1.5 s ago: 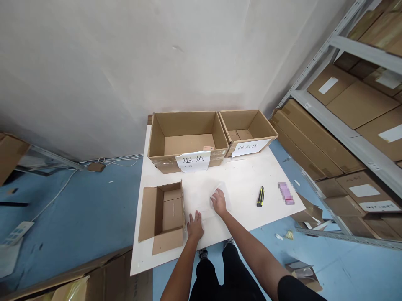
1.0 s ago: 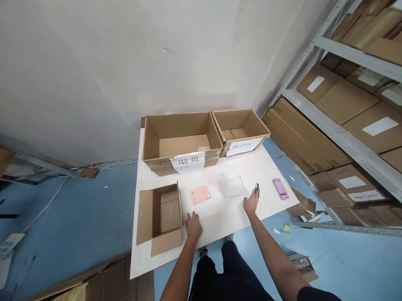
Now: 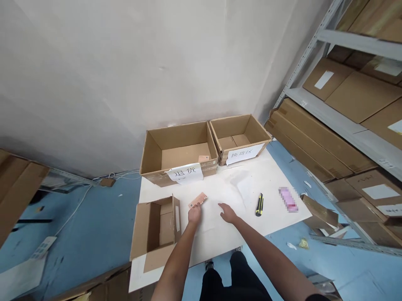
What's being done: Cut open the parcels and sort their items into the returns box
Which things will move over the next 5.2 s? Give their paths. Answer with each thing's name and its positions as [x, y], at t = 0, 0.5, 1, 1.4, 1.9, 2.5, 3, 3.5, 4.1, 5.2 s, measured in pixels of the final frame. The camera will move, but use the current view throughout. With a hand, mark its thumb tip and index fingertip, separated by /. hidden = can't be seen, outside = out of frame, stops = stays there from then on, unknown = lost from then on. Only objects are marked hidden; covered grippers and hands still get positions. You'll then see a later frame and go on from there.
small open cardboard box: [158, 229] [158, 229] [158, 229] [158, 229] [158, 229] [158, 229] [158, 229] [158, 229] [158, 229] [170, 235]
clear bubble wrap sheet: [227, 205] [227, 205] [227, 205] [227, 205] [227, 205] [227, 205] [227, 205] [226, 202] [222, 211] [176, 226]
pink card packet: [199, 201] [214, 187] [233, 183] [241, 174] [249, 179] [226, 171] [201, 154] [201, 154] [201, 154] hidden
left hand: [201, 208]/[200, 203] [212, 197]/[210, 189] [231, 195]/[222, 182] [255, 188]/[247, 176] [251, 192]/[241, 178] [226, 184]/[219, 172] [190, 150]/[183, 144] [206, 208]/[204, 204] [230, 226]/[231, 221] [168, 261]/[175, 254]
right hand: [221, 214]/[217, 204] [223, 189]/[222, 177] [251, 188]/[243, 176] [258, 186]/[248, 177] [269, 185]/[260, 171] [240, 176]/[238, 166] [219, 148]/[220, 142] [240, 194]/[239, 187] [225, 223]/[221, 216] [157, 252]/[160, 241]

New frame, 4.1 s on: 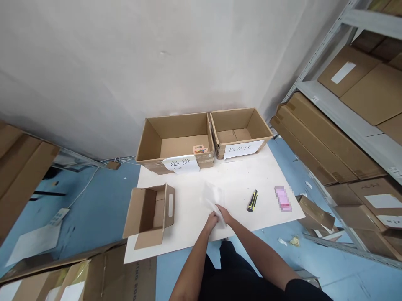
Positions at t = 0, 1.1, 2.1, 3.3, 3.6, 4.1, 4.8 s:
small open cardboard box: [151, 212] [167, 214] [328, 231] [302, 263] stops
clear bubble wrap sheet: [214, 203] [172, 208] [310, 225] hidden hidden hidden hidden
left hand: [219, 218]/[221, 214] [157, 243]/[164, 238] [314, 247]/[316, 247] [241, 228]/[246, 215] [153, 264]/[149, 247] outside outside
right hand: [214, 215]/[212, 208] [145, 235]/[149, 225] [330, 267]/[330, 261] [266, 225]/[266, 210] [178, 241]/[170, 227] outside outside

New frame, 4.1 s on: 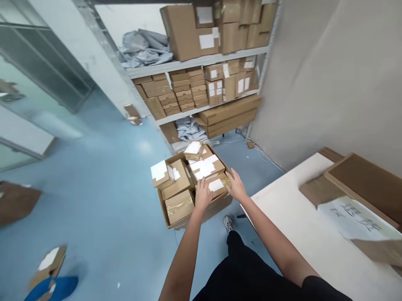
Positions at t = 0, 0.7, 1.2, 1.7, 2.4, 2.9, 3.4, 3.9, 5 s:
small taped parcel with white label: [161, 174] [158, 171] [157, 174] [172, 167] [325, 218] [338, 258] [344, 249] [353, 263] [352, 275]
left hand: [211, 191]/[211, 180] [168, 185]/[164, 176] [161, 188]/[160, 180] [173, 183]/[173, 174] [291, 224]/[302, 214] [304, 254]/[315, 245] [317, 254]/[332, 247] [330, 256]/[344, 249] [329, 269]/[336, 250]
right hand: [228, 185]/[226, 173] [180, 175]/[174, 167] [172, 183]/[167, 175] [185, 180]/[181, 170] [310, 239]/[319, 224] [318, 274]/[327, 263] [330, 275]/[340, 264] [334, 284]/[335, 265] outside

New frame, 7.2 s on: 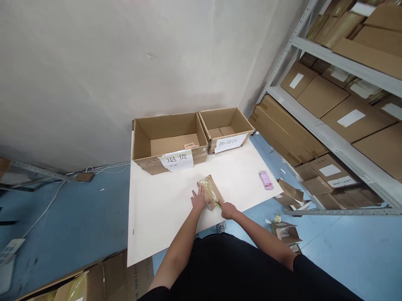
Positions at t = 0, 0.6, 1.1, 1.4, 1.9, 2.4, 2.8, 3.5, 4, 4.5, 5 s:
small taped parcel with white label: [210, 192] [206, 192] [202, 194] [202, 193] [202, 192] [202, 192] [206, 193] [204, 193] [203, 192] [203, 191] [208, 190]
black and yellow utility knife: [220, 205] [222, 188] [221, 189] [224, 196] [229, 201] [216, 182] [221, 193] [227, 192] [225, 192] [230, 196] [220, 190]
left hand: [210, 201]/[203, 185] [210, 201]/[198, 195] [207, 199]/[203, 190] [208, 197]/[203, 189] [209, 196]/[204, 186] [198, 199]/[195, 197] [200, 203]/[210, 191] [206, 200]/[204, 192] [207, 198]/[203, 192] [208, 198]/[204, 191] [200, 194]/[198, 186]
right hand: [224, 214]/[218, 203] [217, 192]/[223, 184] [219, 184]/[219, 186] [220, 190]/[222, 194] [225, 194]/[227, 199] [207, 183]/[212, 183] [216, 194]/[220, 193] [223, 185]/[224, 191] [220, 187]/[224, 193] [225, 192]/[229, 197] [215, 191]/[220, 190]

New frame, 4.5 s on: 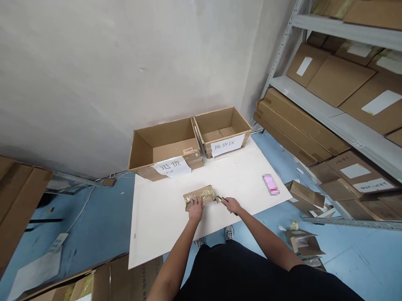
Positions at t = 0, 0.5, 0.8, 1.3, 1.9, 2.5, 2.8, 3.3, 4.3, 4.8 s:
small taped parcel with white label: [199, 197] [203, 196] [204, 202] [204, 202] [204, 201] [204, 201] [204, 202] [202, 204] stops
black and yellow utility knife: [226, 203] [217, 196] [218, 188] [218, 200] [217, 196] [217, 196] [216, 196] [216, 195] [219, 195] [225, 200]
left hand: [203, 205]/[201, 197] [194, 201]/[193, 192] [199, 207]/[194, 200] [199, 207]/[194, 200] [200, 207]/[195, 201] [199, 206]/[193, 201] [198, 207]/[195, 204] [196, 207]/[193, 199] [204, 202]/[200, 193] [205, 203]/[201, 194]
right hand: [221, 200]/[225, 205] [211, 198]/[216, 197] [212, 192]/[217, 191] [212, 200]/[216, 200] [211, 196]/[216, 197] [212, 196]/[217, 197] [212, 196]/[216, 197] [212, 194]/[215, 195] [214, 197]/[221, 200] [217, 195]/[222, 200]

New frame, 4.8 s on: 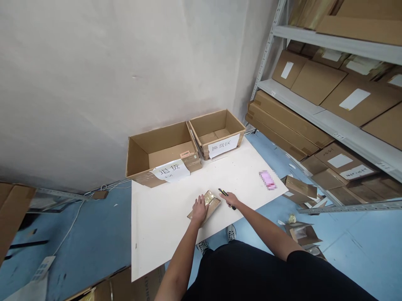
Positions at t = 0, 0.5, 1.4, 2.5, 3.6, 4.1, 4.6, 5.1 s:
small taped parcel with white label: [206, 207] [210, 209] [204, 207] [196, 201] stops
black and yellow utility knife: [227, 198] [224, 199] [216, 199] [201, 206] [198, 196] [203, 206] [211, 212] [211, 191]
left hand: [208, 203]/[203, 195] [205, 201]/[204, 198] [205, 204]/[197, 198] [187, 205]/[183, 200] [196, 208]/[191, 195] [196, 207]/[192, 195] [196, 207]/[192, 195] [201, 208]/[190, 204]
right hand: [219, 194]/[224, 199] [217, 197]/[222, 198] [212, 192]/[213, 196] [197, 200]/[199, 200] [197, 203]/[198, 196] [200, 212]/[202, 205] [213, 220]/[212, 215] [206, 197]/[211, 191]

